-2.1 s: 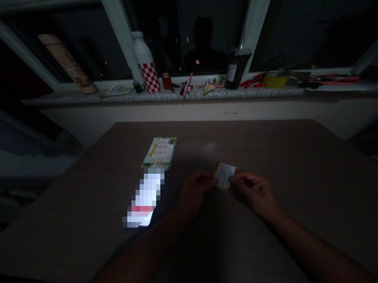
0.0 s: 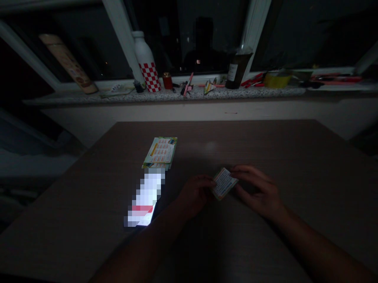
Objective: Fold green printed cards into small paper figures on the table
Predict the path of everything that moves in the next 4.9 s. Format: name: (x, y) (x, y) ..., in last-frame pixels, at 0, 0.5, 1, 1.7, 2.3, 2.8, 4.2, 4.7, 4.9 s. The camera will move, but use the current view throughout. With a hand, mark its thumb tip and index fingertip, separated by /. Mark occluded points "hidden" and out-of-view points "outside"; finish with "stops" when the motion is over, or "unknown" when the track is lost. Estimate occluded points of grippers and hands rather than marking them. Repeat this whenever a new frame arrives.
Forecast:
small folded green printed card: (224, 183) (220, 187) (222, 184) (225, 190) hidden hidden (230, 187) (231, 187) (230, 183)
left hand: (216, 183)/(215, 182) (215, 183)/(215, 179) (215, 182)/(215, 178) (223, 191)/(223, 189) (224, 191)/(222, 190) (225, 192)/(223, 191) (225, 191)/(225, 191) (228, 193)/(230, 192) (225, 190)/(228, 190)
right hand: (236, 185)/(231, 176) (235, 193)/(229, 188) (235, 191)/(230, 191) (231, 193)/(225, 192) (230, 194)/(227, 193) (232, 195)/(228, 196) (238, 188)/(237, 188) (234, 188)/(237, 193) (239, 182)/(241, 185)

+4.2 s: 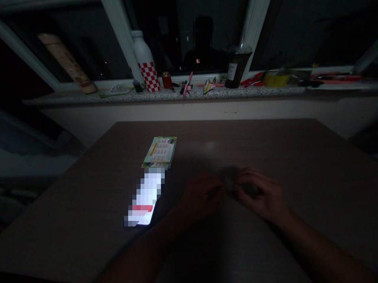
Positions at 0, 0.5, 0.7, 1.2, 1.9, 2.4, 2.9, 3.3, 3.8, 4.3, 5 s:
small folded green printed card: (229, 186) (230, 186) (230, 182) (234, 186) (225, 184) (231, 186) (236, 187) (233, 182) (224, 177) (227, 181) (223, 178)
left hand: (224, 190)/(225, 190) (227, 192)/(229, 191) (224, 189)/(227, 189) (227, 190)/(229, 190) (219, 185)/(221, 186) (224, 184)/(223, 186) (226, 191)/(227, 193) (224, 190)/(226, 190) (212, 176)/(214, 185) (216, 175)/(217, 182) (217, 183)/(217, 175)
right hand: (237, 187)/(236, 187) (233, 187)/(236, 191) (239, 180)/(240, 184) (234, 186)/(235, 186) (242, 177)/(241, 179) (232, 182)/(232, 183) (230, 188)/(232, 191) (234, 182)/(236, 187) (243, 172)/(237, 170) (232, 181)/(231, 184) (228, 187)/(224, 181)

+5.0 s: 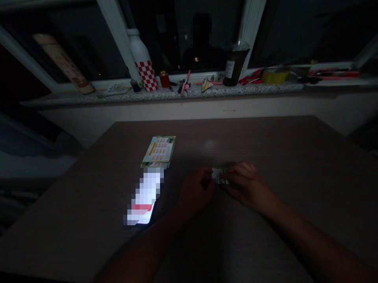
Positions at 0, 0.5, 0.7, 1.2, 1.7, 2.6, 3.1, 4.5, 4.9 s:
small folded green printed card: (220, 176) (219, 181) (219, 183) (222, 190) stops
left hand: (214, 181)/(214, 174) (214, 187)/(222, 181) (212, 187)/(217, 184) (214, 201)/(218, 200) (217, 194)/(219, 194) (221, 187)/(216, 185) (219, 185)/(214, 185) stops
right hand: (225, 185)/(221, 179) (226, 187)/(224, 191) (227, 187)/(224, 189) (230, 195)/(223, 191) (229, 196)/(222, 186) (229, 197)/(224, 188) (229, 197)/(224, 188) (229, 198)/(218, 187) (229, 198)/(218, 187)

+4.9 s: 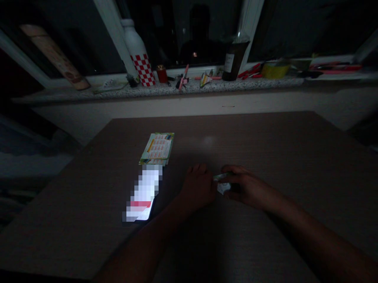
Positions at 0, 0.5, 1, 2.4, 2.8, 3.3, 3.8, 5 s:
small folded green printed card: (223, 184) (222, 183) (220, 185) (218, 180) (220, 181) (221, 179) (220, 177) (225, 175)
left hand: (216, 182)/(211, 182) (224, 191)/(212, 181) (211, 185)/(206, 183) (218, 187)/(209, 177) (221, 193)/(209, 177) (222, 192)/(216, 180) (222, 192)/(221, 193) (225, 187)/(223, 185)
right hand: (228, 193)/(217, 182) (227, 193)/(217, 183) (228, 194)/(217, 183) (225, 193)/(214, 178) (228, 192)/(217, 173) (224, 185)/(217, 170) (227, 183)/(215, 170) (234, 179)/(225, 173)

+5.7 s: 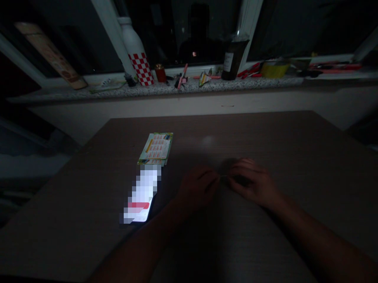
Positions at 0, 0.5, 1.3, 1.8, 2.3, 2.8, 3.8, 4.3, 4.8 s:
small folded green printed card: (223, 177) (223, 174) (222, 170) (222, 173) (221, 176) (223, 180) (222, 185) (218, 185) (217, 186)
left hand: (217, 181)/(218, 179) (224, 186)/(224, 187) (212, 173)/(212, 174) (215, 177)/(216, 176) (219, 182)/(218, 182) (219, 183)/(219, 183) (212, 184)/(217, 174) (214, 194)/(220, 182) (212, 192)/(218, 184)
right hand: (230, 179)/(227, 178) (229, 184)/(229, 185) (230, 173)/(228, 166) (226, 180)/(222, 177) (225, 184)/(223, 183) (226, 187)/(225, 189) (220, 173)/(218, 173) (225, 195)/(219, 187) (227, 196)/(219, 188)

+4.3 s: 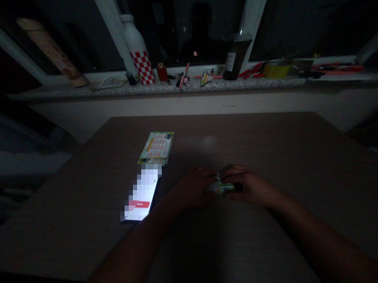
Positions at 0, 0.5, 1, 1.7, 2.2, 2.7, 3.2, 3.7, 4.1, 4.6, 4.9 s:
small folded green printed card: (220, 186) (219, 186) (219, 185) (225, 188) (226, 188) (227, 189) (227, 189) (226, 188) (227, 187) (221, 187) (219, 187)
left hand: (216, 194)/(222, 182) (214, 192)/(220, 184) (214, 192)/(219, 186) (219, 188)/(221, 183) (220, 185)/(221, 184) (220, 184)/(220, 184) (221, 184)/(220, 183) (219, 184)/(219, 184) (225, 189)/(219, 183) (211, 186)/(205, 184) (202, 185)/(198, 185)
right hand: (227, 195)/(221, 187) (228, 197)/(221, 188) (229, 196)/(222, 190) (228, 185)/(223, 188) (227, 185)/(222, 182) (225, 185)/(223, 182) (223, 187)/(221, 181) (228, 187)/(223, 182) stops

